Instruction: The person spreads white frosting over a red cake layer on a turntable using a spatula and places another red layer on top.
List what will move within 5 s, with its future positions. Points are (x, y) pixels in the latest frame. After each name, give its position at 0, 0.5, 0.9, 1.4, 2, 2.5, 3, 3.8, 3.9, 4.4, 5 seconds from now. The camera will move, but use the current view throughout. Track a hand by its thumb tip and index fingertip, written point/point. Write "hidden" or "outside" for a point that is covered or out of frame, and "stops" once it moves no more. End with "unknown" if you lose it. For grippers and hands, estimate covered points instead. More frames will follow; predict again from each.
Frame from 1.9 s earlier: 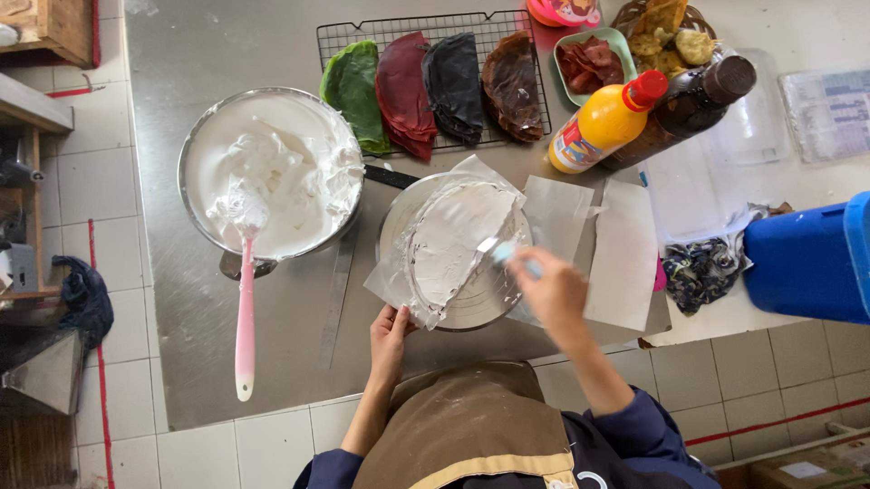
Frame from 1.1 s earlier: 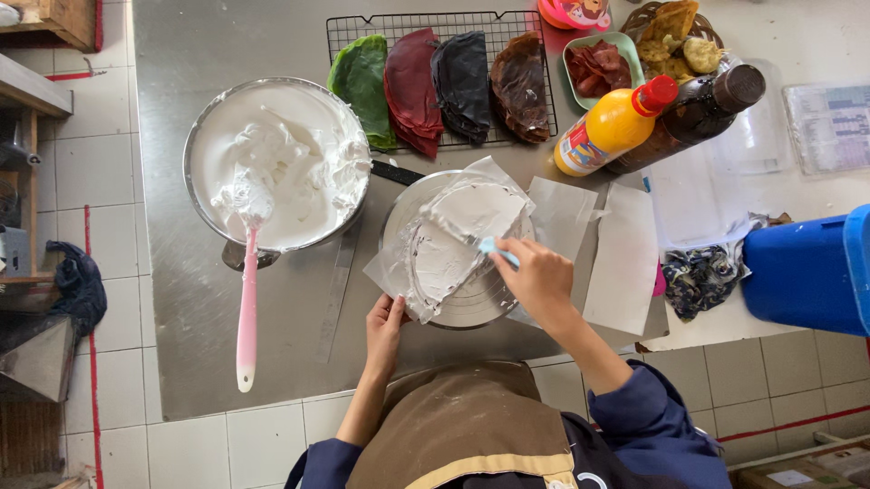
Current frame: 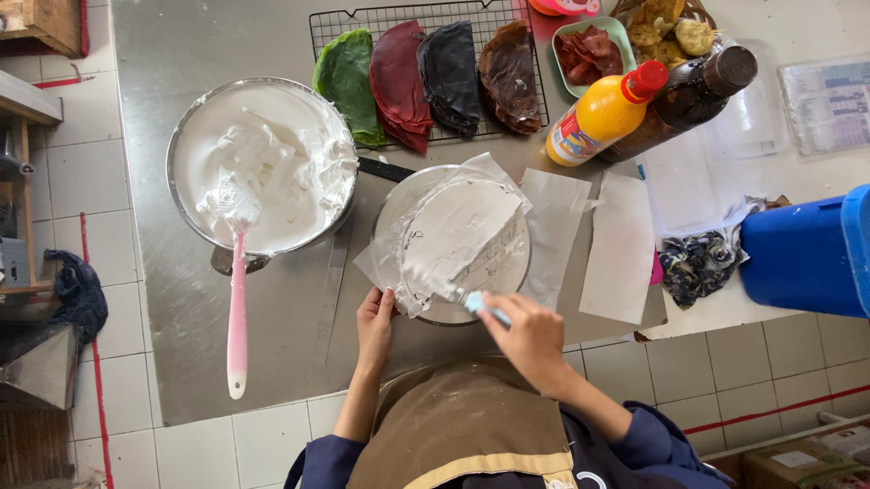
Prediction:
blue-handled offset spatula: (465, 297) (516, 246) (532, 219) (507, 221) (433, 179) (437, 190) (388, 177) (561, 185) (564, 188) (563, 185) (536, 176)
right hand: (486, 310)/(492, 298) (532, 262)/(543, 252) (540, 237)/(551, 237) (513, 239)/(523, 232) (456, 193)/(459, 176) (461, 198)/(461, 181) (412, 174)/(418, 192) (588, 183)/(590, 181) (586, 188)/(593, 184) (593, 179)/(594, 180) (559, 169)/(572, 168)

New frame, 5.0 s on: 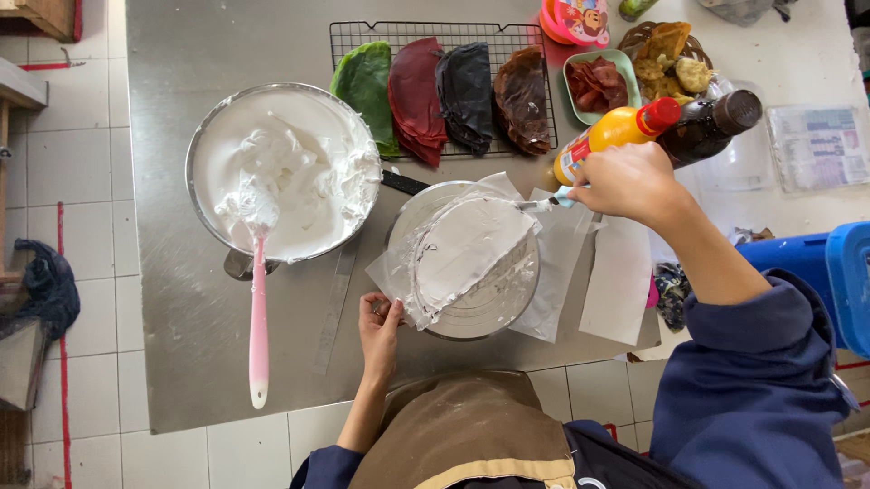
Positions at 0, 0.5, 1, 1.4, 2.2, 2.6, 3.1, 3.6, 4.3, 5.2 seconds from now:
blue-handled offset spatula: (552, 200) (511, 189) (461, 211) (422, 247) (421, 274) (448, 318) (387, 178) (447, 178) (345, 231) (332, 222)
frosted half-round cake on plastic sheet: (466, 246) (463, 248) (453, 258) (447, 269) (462, 256) (460, 261) (461, 267) (465, 264) (473, 245) (452, 244)
round metal cake turntable: (464, 259) (464, 259) (464, 259) (464, 259) (464, 259) (464, 259) (464, 259) (464, 259) (464, 259) (442, 266)
left hand: (397, 302)/(388, 298) (396, 301)/(389, 298) (397, 302)/(389, 298) (399, 303)/(389, 301) (400, 306)/(390, 302) (397, 305)/(389, 302) (393, 301)/(387, 299) (391, 299)/(386, 297) (360, 301)/(381, 293) (344, 285)/(359, 267)
right hand: (576, 196)/(587, 195) (522, 192)/(540, 183) (479, 213)/(496, 194) (453, 230)/(458, 233) (436, 320)/(445, 308) (446, 345)/(458, 327) (423, 186)/(406, 159) (479, 183)/(463, 167) (364, 244)/(344, 218) (423, 148)/(419, 132)

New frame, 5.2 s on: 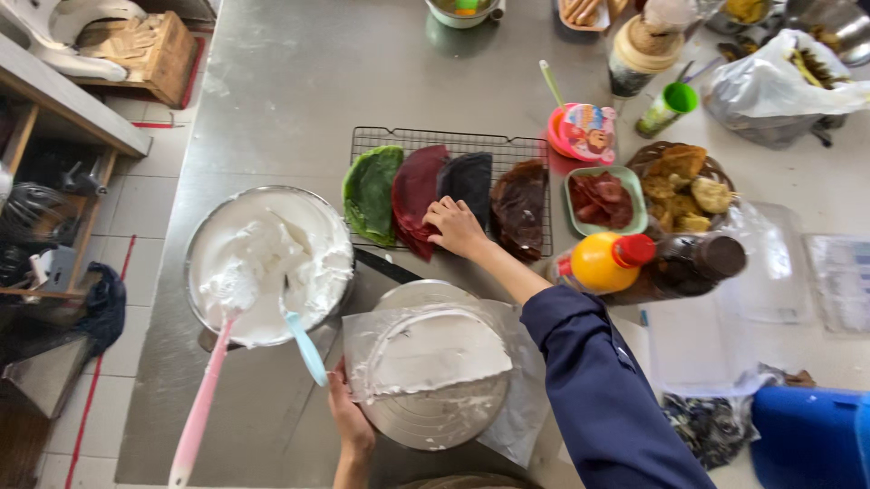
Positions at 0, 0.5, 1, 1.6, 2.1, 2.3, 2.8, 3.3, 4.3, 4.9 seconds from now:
red half-round crepe layer: (417, 194) (424, 194) (423, 201) (427, 191) (430, 178) (432, 171) (437, 153) (446, 202) (473, 367) (461, 399)
frosted half-round cake on plastic sheet: (435, 349) (457, 355) stops
round metal cake turntable: (428, 365) (451, 369) stops
left hand: (327, 374)/(350, 353) (353, 371)/(371, 351) (367, 366)/(353, 348) (437, 309)/(429, 280) (443, 255)/(435, 230) (438, 227)/(428, 201) (448, 222)/(434, 181) (481, 224)/(429, 181) (430, 351)/(448, 330) (405, 384)/(399, 385)
right hand: (429, 240)/(427, 225) (438, 219)/(439, 217) (437, 182)/(439, 182) (452, 138)/(453, 138) (453, 125)/(453, 124) (454, 117)/(454, 118) (453, 111)/(453, 112) (453, 179)/(454, 175) (532, 376)/(524, 367) (513, 375)/(522, 375)

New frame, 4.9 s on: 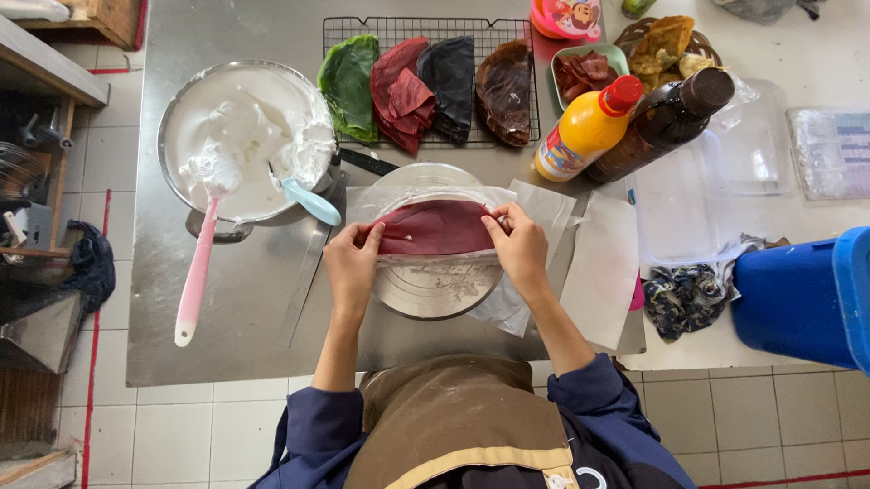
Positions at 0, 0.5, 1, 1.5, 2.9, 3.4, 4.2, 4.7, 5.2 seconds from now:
blue-handled offset spatula: (285, 185) (285, 185) (285, 185) (285, 185) (285, 185) (285, 185) (300, 183) (214, 193) (214, 193)
pink silicone spatula: (205, 236) (205, 236) (205, 236) (205, 236) (205, 236) (205, 236) (321, 144) (376, 111) (364, 142)
red half-round crepe layer: (434, 227) (436, 226) (439, 227) (439, 228) (437, 221) (416, 233) stops
left hand: (381, 224)/(376, 229) (388, 225)/(381, 231) (387, 228)/(375, 237) (389, 234)/(369, 239) (438, 262)/(422, 217) (284, 270)/(239, 262) (342, 206)/(322, 195) (214, 197)/(189, 189) (208, 204)/(185, 192)
right hand: (486, 219)/(496, 219) (488, 221)/(504, 225) (492, 227)/(506, 228) (494, 225)/(508, 225) (439, 237)/(448, 202) (282, 300)/(254, 256) (366, 200)/(330, 142) (395, 108)/(403, 116) (393, 127)/(390, 130)

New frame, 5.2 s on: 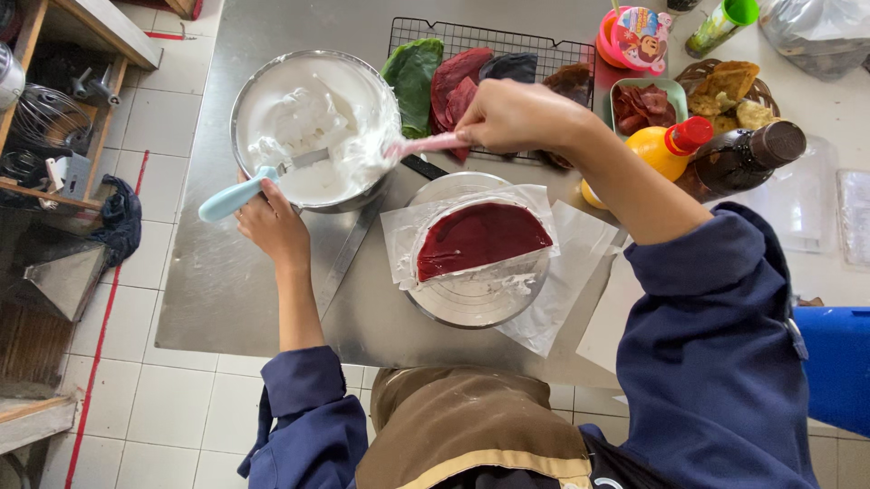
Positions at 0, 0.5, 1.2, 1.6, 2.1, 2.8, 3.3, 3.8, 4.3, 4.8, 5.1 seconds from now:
blue-handled offset spatula: (275, 171) (275, 171) (275, 171) (275, 171) (275, 171) (358, 168) (539, 271) (501, 278) (499, 282) (486, 292) (484, 291)
pink silicone spatula: (424, 144) (439, 176) (599, 258) (436, 161) (397, 118) stops
frosted half-round cake on plastic sheet: (480, 242) (480, 242) (477, 245) (473, 248) (449, 248) (459, 247) (479, 244) (484, 243) (487, 241) stops
left hand: (266, 182)/(243, 166) (279, 214)/(239, 199) (384, 263)/(406, 258) (391, 270)/(410, 263) (397, 283)/(419, 275) (401, 292)/(419, 282) (402, 292)/(415, 279) (405, 293)/(420, 289) (406, 291)/(419, 284) (406, 289)/(418, 292) (406, 290)/(421, 285)
right hand: (468, 136)/(462, 139) (514, 205)/(499, 211) (646, 290)/(646, 275) (510, 206)/(500, 184) (390, 118)/(393, 114) (443, 147)/(420, 146) (552, 322)/(541, 305) (516, 303)/(515, 274) (521, 305)/(515, 278) (506, 306)/(503, 293) (508, 305)/(506, 294)

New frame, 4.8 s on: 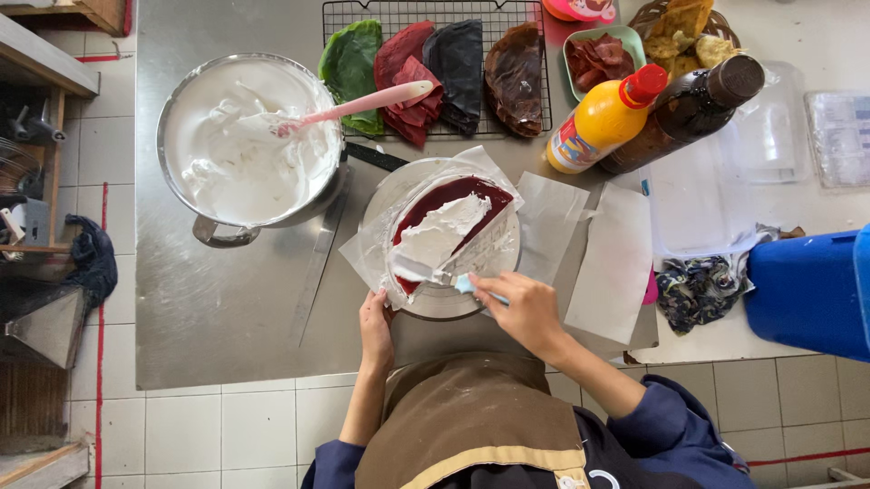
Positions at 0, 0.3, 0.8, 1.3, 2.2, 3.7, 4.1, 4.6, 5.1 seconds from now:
blue-handled offset spatula: (455, 281) (455, 280) (456, 279) (459, 268) (459, 257) (451, 293) (477, 252) (463, 280) (505, 234)
left hand: (380, 289)/(394, 290) (379, 291)/(394, 283) (378, 291)/(393, 287) (379, 294)/(396, 289) (383, 295)/(393, 306) (381, 303)/(396, 300) (383, 307)/(398, 310) (382, 309)/(394, 319) (383, 310)/(399, 309)
right hand: (477, 293)/(472, 280) (480, 291)/(476, 279) (479, 300)/(472, 287) (481, 273)/(480, 268) (482, 264)/(488, 264) (475, 300)/(481, 298) (504, 267)/(513, 269) (487, 293)/(489, 288) (520, 256)/(530, 265)

